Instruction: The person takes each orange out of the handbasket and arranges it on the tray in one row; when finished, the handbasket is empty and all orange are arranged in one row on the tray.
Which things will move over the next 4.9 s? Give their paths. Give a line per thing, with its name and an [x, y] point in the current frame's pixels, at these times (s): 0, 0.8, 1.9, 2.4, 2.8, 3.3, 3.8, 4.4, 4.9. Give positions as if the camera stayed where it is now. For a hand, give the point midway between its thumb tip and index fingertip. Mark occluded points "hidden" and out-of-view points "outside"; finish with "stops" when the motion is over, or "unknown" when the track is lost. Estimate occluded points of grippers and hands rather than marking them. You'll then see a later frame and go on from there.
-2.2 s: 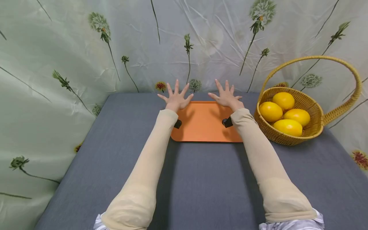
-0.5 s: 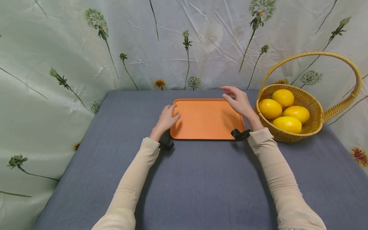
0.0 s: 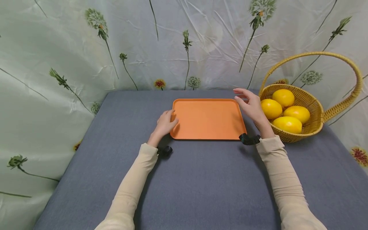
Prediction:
yellow-orange oval orange: [271, 109] [271, 109] [271, 109] [265, 104] [266, 105] [271, 101] [273, 99] [273, 96] [267, 93]
right hand: [234, 93] [261, 94] [275, 96] [264, 98] [264, 100] [271, 96] [273, 94] [273, 92] [265, 90]

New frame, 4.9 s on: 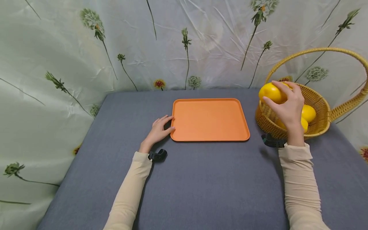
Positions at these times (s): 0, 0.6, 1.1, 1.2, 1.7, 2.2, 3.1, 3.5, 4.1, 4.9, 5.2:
yellow-orange oval orange: [270, 94] [247, 98] [235, 100] [232, 101] [218, 104] [205, 106] [189, 109] [187, 108] [178, 108] stops
right hand: [268, 89] [244, 95] [232, 100] [229, 101] [215, 103] [202, 106] [185, 109] [183, 109] [175, 108] [181, 105] [187, 104]

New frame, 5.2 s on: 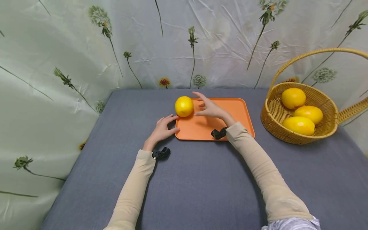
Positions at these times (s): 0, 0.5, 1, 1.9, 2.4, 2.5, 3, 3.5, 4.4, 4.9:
right hand: [192, 103] [204, 102] [219, 102] [249, 107] [284, 100] [290, 100] [308, 99] [315, 105] [307, 106] [307, 104]

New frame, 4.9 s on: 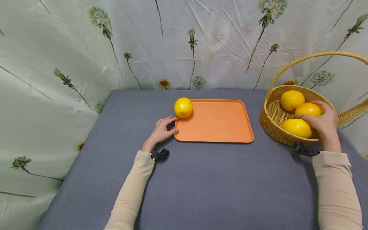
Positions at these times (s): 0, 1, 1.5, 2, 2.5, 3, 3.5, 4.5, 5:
yellow-orange oval orange: [308, 111] [307, 107] [296, 105] [281, 102] [259, 100] [244, 99] [231, 102] [209, 107] [204, 107]
right hand: [305, 106] [307, 103] [295, 104] [281, 100] [258, 100] [242, 99] [229, 102] [206, 106] [199, 107]

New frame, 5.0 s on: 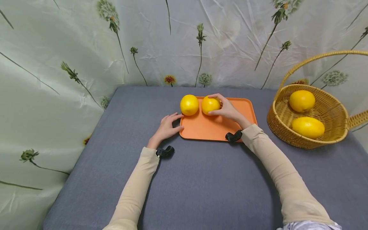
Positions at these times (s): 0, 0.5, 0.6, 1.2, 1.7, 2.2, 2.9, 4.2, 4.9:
right hand: [206, 105] [205, 105] [205, 104] [205, 103] [205, 101] [216, 101] [236, 101] [290, 105] [314, 109]

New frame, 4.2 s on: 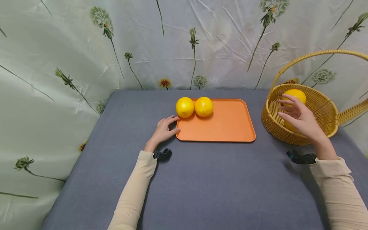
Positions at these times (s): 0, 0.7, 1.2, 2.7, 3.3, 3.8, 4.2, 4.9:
yellow-orange oval orange: [292, 126] [292, 126] [300, 124] [301, 117] [298, 107] [288, 104] [278, 103] [256, 102]
right hand: [281, 104] [304, 107] [295, 118] [300, 109] [302, 102] [294, 99] [283, 98] [259, 95]

